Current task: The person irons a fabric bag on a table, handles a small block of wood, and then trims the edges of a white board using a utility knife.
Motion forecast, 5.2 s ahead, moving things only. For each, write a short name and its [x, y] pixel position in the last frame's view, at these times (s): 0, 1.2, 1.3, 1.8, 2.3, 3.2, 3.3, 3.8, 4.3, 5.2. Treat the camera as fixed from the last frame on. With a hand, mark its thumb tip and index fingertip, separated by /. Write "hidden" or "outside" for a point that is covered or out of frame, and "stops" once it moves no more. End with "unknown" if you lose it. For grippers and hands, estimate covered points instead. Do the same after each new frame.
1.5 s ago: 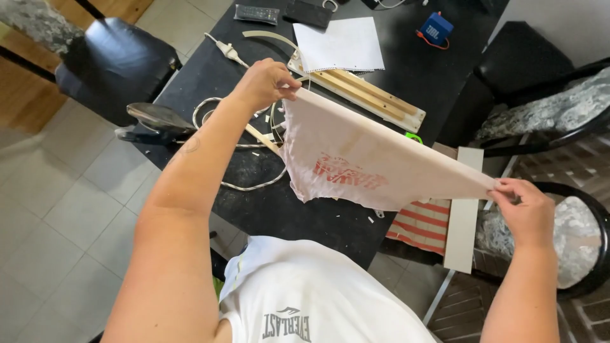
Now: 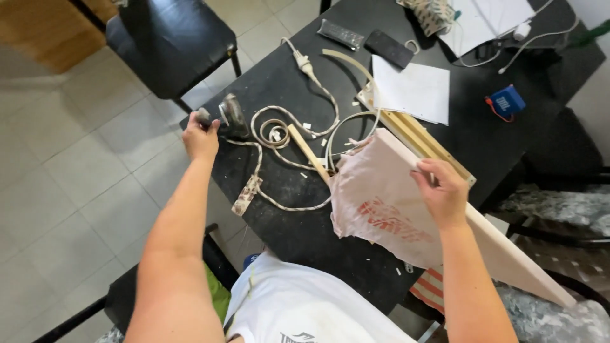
steel clothes iron with dark handle: [227, 118] [455, 198] [462, 205] [437, 174] [434, 175] [431, 173] [434, 178] [487, 222] [407, 164] [416, 158]
pale pink cloth with red print covering a board: [405, 210] [442, 239] [440, 238] [443, 234] [440, 231] [430, 232] [431, 230] [431, 238] [431, 226] [430, 229]
left hand: [217, 121]/[206, 119] [448, 163]/[450, 151] [449, 168]/[452, 160] [431, 152]/[434, 137] [417, 151]/[420, 137] [421, 147]/[423, 142] [420, 154]/[425, 146] [471, 200]/[476, 199] [391, 135]/[391, 126] [408, 131]/[406, 120]
right hand: [408, 172]/[416, 168] [459, 214]/[465, 217] [459, 215]/[465, 217] [461, 217]/[466, 218] [491, 240]/[496, 240] [489, 243]/[495, 246] [490, 241]/[494, 245] stops

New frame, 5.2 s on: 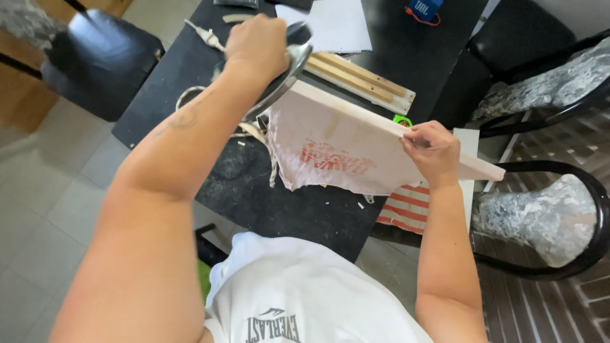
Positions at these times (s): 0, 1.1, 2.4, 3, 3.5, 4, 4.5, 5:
steel clothes iron with dark handle: [278, 71] [326, 115] [397, 133] [400, 138] [479, 164] [473, 161] [479, 161] [488, 159]
pale pink cloth with red print covering a board: [348, 145] [368, 155] [369, 164] [398, 168] [360, 141] [350, 136] [354, 134] [359, 132]
left hand: [277, 52]/[275, 43] [336, 96]/[336, 90] [398, 117]/[402, 115] [406, 123]/[400, 116] [490, 151]/[486, 147] [477, 147]/[477, 147] [483, 147]/[482, 145] [494, 144]/[493, 142]
right hand: [402, 137]/[407, 137] [401, 136]/[404, 139] [454, 158]/[459, 158] [488, 177]/[506, 175] [465, 175]/[463, 164] stops

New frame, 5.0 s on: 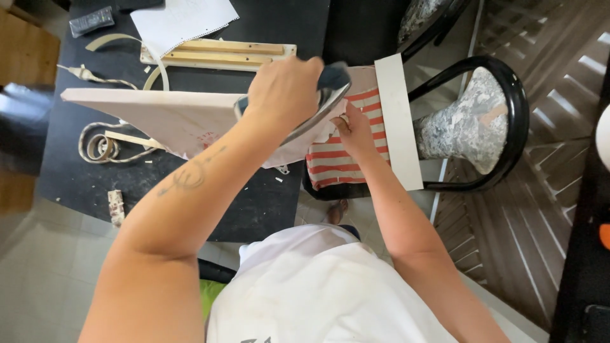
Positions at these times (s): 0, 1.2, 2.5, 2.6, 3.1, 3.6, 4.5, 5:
steel clothes iron with dark handle: [307, 103] [318, 106] [221, 103] [222, 104] [287, 100] [312, 97] [331, 95] [329, 103]
pale pink cloth with red print covering a board: [202, 120] [209, 125] [248, 133] [247, 132] [200, 124] [206, 123] stops
left hand: [302, 85]/[305, 83] [335, 98]/[338, 97] [206, 81]/[215, 76] [209, 86]/[220, 78] [284, 81]/[289, 76] [317, 84]/[324, 79] [339, 87]/[342, 81] [336, 92]/[343, 81]
right hand: [335, 115]/[330, 104] [339, 120]/[336, 103] [341, 119]/[340, 115] [337, 120]/[335, 109] [336, 118]/[331, 105] [337, 119]/[335, 111] [341, 120]/[334, 113] [344, 127]/[344, 137]

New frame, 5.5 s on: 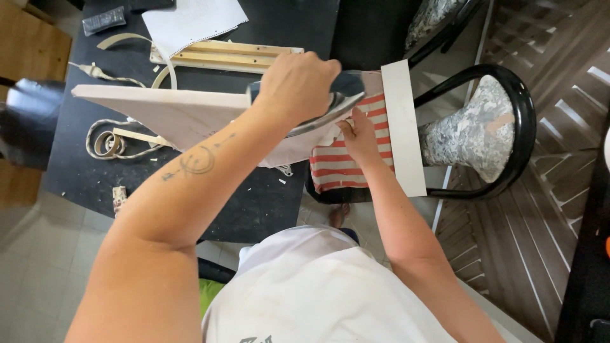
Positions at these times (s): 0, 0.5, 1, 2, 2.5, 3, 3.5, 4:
steel clothes iron with dark handle: [315, 103] [339, 99] [209, 92] [189, 94] [119, 93] [97, 93] [97, 92] [94, 78]
pale pink cloth with red print covering a board: [205, 116] [207, 125] [248, 131] [243, 133] [239, 129] stops
left hand: [315, 82]/[317, 85] [350, 79]/[351, 73] [191, 73]/[197, 61] [171, 76]/[177, 68] [100, 70]/[97, 67] [82, 81]/[80, 79] [74, 71]/[75, 73] [65, 68]/[72, 62]
right hand: [342, 119]/[338, 112] [344, 120]/[339, 101] [343, 122]/[342, 102] [346, 123]/[345, 111] [346, 121]/[345, 105] [352, 120]/[352, 98] [346, 122]/[348, 105] [342, 122]/[342, 105]

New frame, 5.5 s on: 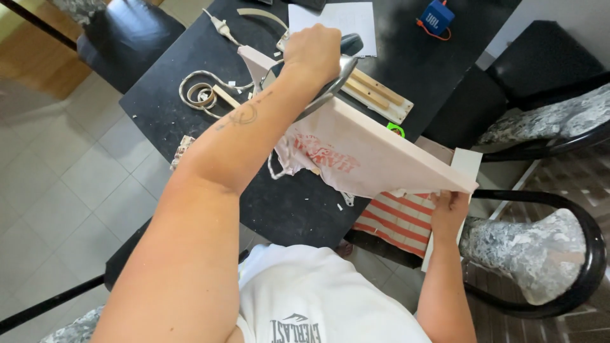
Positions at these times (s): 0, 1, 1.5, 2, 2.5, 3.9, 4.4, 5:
steel clothes iron with dark handle: [322, 78] [404, 137] [438, 159] [459, 172] [469, 170] [465, 175] [450, 164] [476, 180]
pale pink cloth with red print covering a board: [343, 148] [352, 165] [319, 127] [335, 129] [331, 126] stops
left hand: [320, 57]/[328, 55] [415, 129]/[420, 125] [458, 152]/[456, 151] [470, 157]/[474, 158] [490, 159]/[492, 154] [483, 177]/[487, 172] [460, 154]/[462, 153] [477, 167]/[489, 172]
right hand: [446, 188]/[459, 172] [439, 190]/[448, 176] [433, 189]/[436, 181] [440, 186]/[444, 173] [435, 187]/[443, 175] [436, 187]/[435, 174] [439, 181]/[438, 183] [432, 188]/[429, 196]

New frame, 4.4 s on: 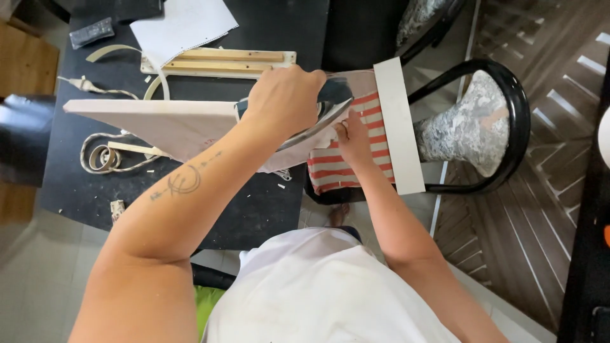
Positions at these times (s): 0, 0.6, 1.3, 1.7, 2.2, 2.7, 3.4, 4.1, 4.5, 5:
steel clothes iron with dark handle: [305, 111] [341, 110] [335, 108] [252, 106] [298, 114] [266, 109] [147, 115] [218, 107] [146, 103] [105, 104]
pale pink cloth with red print covering a board: [200, 128] [214, 128] [205, 127] [247, 150] [204, 134] [196, 135] [244, 136] [248, 146] [242, 138] [239, 136]
left hand: [305, 97]/[310, 94] [335, 98]/[349, 96] [347, 100]/[350, 97] [249, 95]/[265, 81] [299, 101]/[307, 97] [264, 95]/[274, 90] [141, 100]/[139, 88] [218, 93]/[223, 87] [130, 88]/[137, 81] [88, 88]/[86, 79]
right hand: [338, 121]/[339, 123] [345, 128]/[346, 137] [346, 128]/[338, 131] [341, 126]/[338, 113] [340, 128]/[338, 115] [341, 126]/[337, 112] [345, 125]/[345, 114] [346, 128]/[348, 107] stops

